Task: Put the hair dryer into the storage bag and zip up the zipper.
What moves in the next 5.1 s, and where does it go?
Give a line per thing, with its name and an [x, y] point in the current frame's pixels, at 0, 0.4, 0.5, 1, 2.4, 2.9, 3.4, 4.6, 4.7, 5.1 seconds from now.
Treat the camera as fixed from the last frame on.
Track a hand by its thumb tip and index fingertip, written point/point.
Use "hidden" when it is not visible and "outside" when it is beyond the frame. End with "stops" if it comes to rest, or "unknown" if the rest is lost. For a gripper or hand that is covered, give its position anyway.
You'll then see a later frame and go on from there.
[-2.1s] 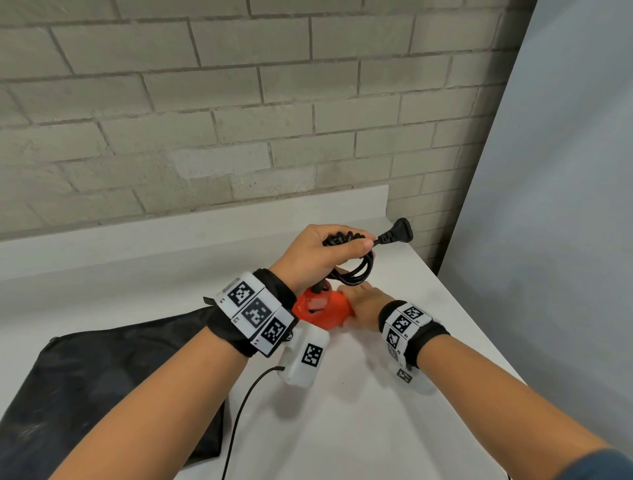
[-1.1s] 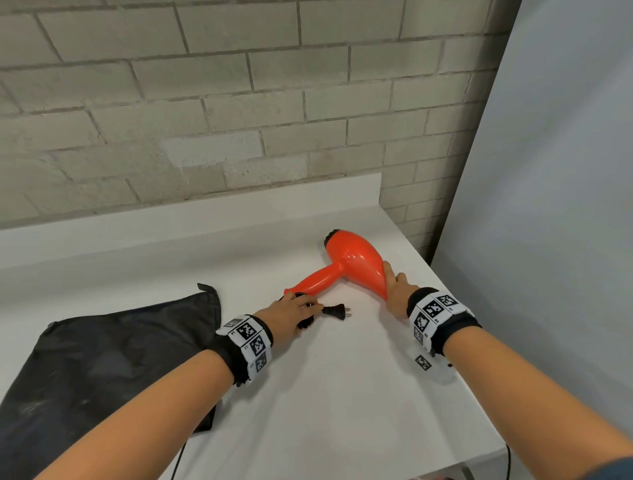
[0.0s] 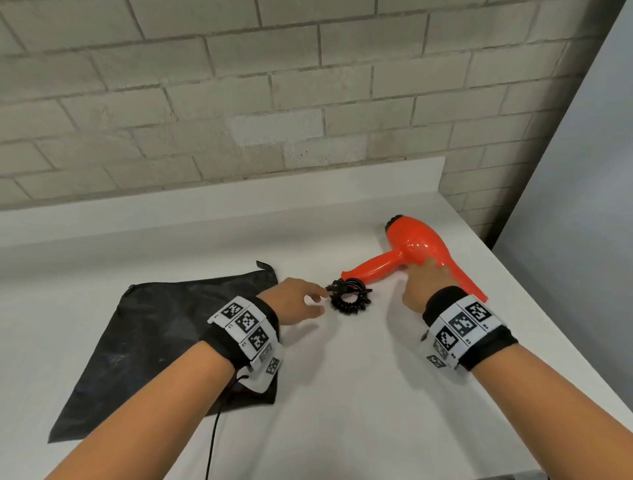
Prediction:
black zippered storage bag: [163, 346] [163, 346] [178, 340] [187, 281] [190, 276] [220, 278] [222, 280] [239, 286] [239, 288] [219, 261]
left hand: [324, 308]/[330, 292] [235, 295]/[240, 272] [236, 295]/[241, 279] [264, 230]/[274, 227] [263, 241]/[271, 224] [252, 274]/[294, 272] [266, 279]/[253, 246] [244, 317]/[251, 278] [247, 314]/[253, 275] [226, 294]/[222, 266]
right hand: [412, 289]/[419, 271] [280, 295]/[280, 278] [271, 299]/[268, 276] [303, 261]/[299, 257] [349, 250]/[323, 260] [355, 233]/[350, 228] [327, 267]/[312, 241] [327, 284]/[327, 259] [324, 289]/[326, 263] [328, 242]/[321, 234]

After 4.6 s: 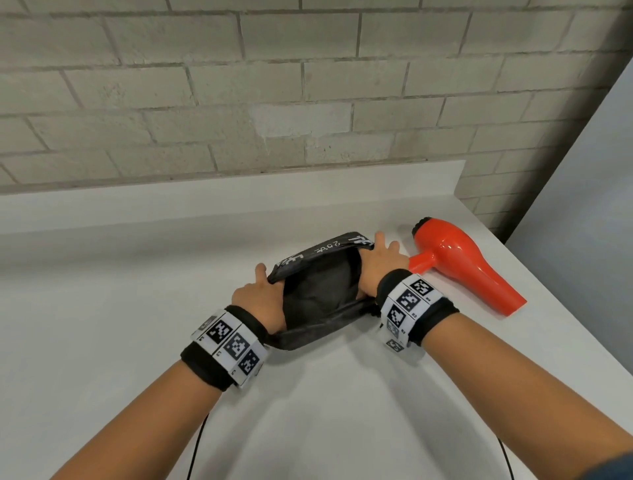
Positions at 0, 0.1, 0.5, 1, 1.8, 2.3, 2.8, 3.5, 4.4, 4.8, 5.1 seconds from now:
red hair dryer with black cord: [457, 257] [457, 257] [457, 257] [457, 257] [457, 257] [457, 257] [451, 251] [503, 177] [454, 181] [364, 213] [352, 228]
black zippered storage bag: [319, 291] [317, 294] [297, 270] [308, 273] [304, 291] [313, 278] [315, 264] [324, 271] [339, 273] [329, 277] [332, 279]
left hand: [277, 321]/[281, 279] [279, 318]/[282, 275] [255, 296]/[247, 266] [259, 303]/[269, 251] [262, 312]/[268, 262] [278, 305]/[273, 236] [282, 265]/[285, 249] [294, 296]/[301, 255] [285, 243]/[303, 232] [291, 232]/[304, 196] [298, 224]/[327, 196]
right hand: [363, 287]/[360, 260] [359, 291]/[359, 264] [365, 243]/[357, 234] [373, 250]/[344, 261] [361, 250]/[324, 260] [372, 249]/[362, 248] [400, 274]/[409, 260] [425, 193]/[435, 184] [381, 242]/[383, 234] [366, 271]/[357, 274] [365, 277]/[346, 281]

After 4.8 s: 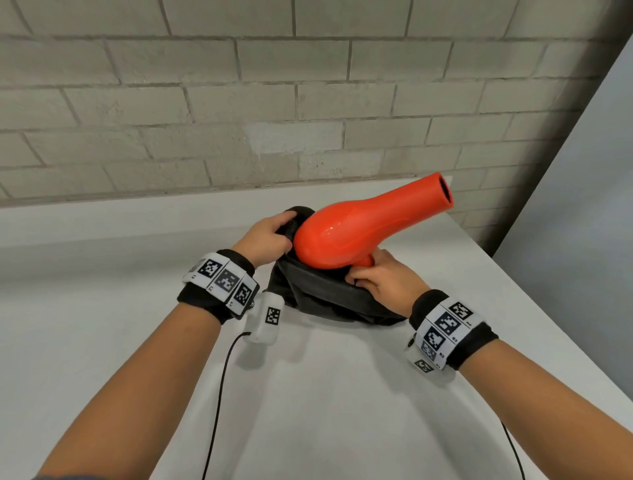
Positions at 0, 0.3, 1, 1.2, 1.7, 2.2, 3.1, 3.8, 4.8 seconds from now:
red hair dryer with black cord: [354, 228] [342, 242] [335, 240] [333, 240] [307, 218] [303, 219] hidden hidden hidden
black zippered storage bag: [321, 290] [324, 292] [363, 271] [363, 271] [358, 267] [367, 276] [362, 274] [356, 275] [319, 279]
left hand: [285, 245]/[297, 210] [291, 238]/[319, 211] [314, 218]/[337, 185] [355, 245]/[351, 216] [320, 231]/[317, 218] [321, 227]/[312, 226] [310, 212]/[314, 194] [296, 195]/[289, 219] [288, 215]/[289, 213]
right hand: [358, 284]/[349, 287] [357, 289]/[338, 294] [373, 310]/[347, 280] [377, 310]/[351, 288] [405, 260]/[423, 277] [461, 184]/[453, 211] [451, 215]/[446, 210] [464, 250]/[463, 224] [301, 213]/[292, 192]

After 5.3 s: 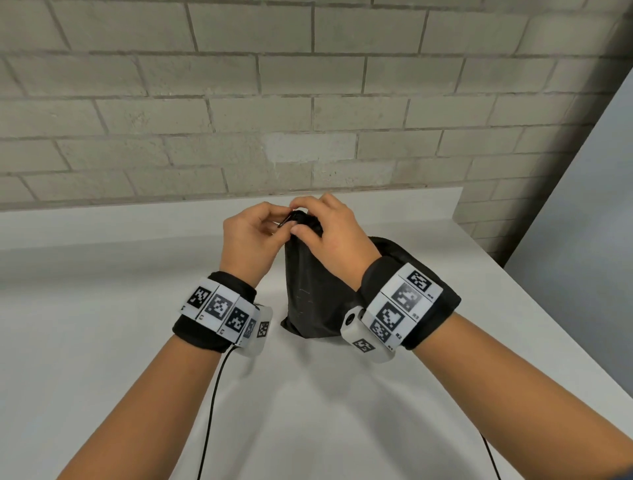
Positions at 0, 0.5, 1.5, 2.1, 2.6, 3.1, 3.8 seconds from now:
black zippered storage bag: [326, 289] [326, 297] [355, 286] [371, 284] [384, 286] [402, 256] [408, 245]
left hand: [294, 221]/[292, 208] [301, 228]/[298, 216] [329, 222]/[319, 218] [329, 232]/[319, 213] [308, 253]/[314, 253] [317, 223]/[326, 217] [350, 227]/[347, 207]
right hand: [293, 224]/[287, 205] [303, 215]/[300, 218] [419, 241]/[419, 250] [474, 218]/[470, 227] [484, 226]/[461, 238] [492, 202]/[478, 209] [462, 212]/[448, 201]

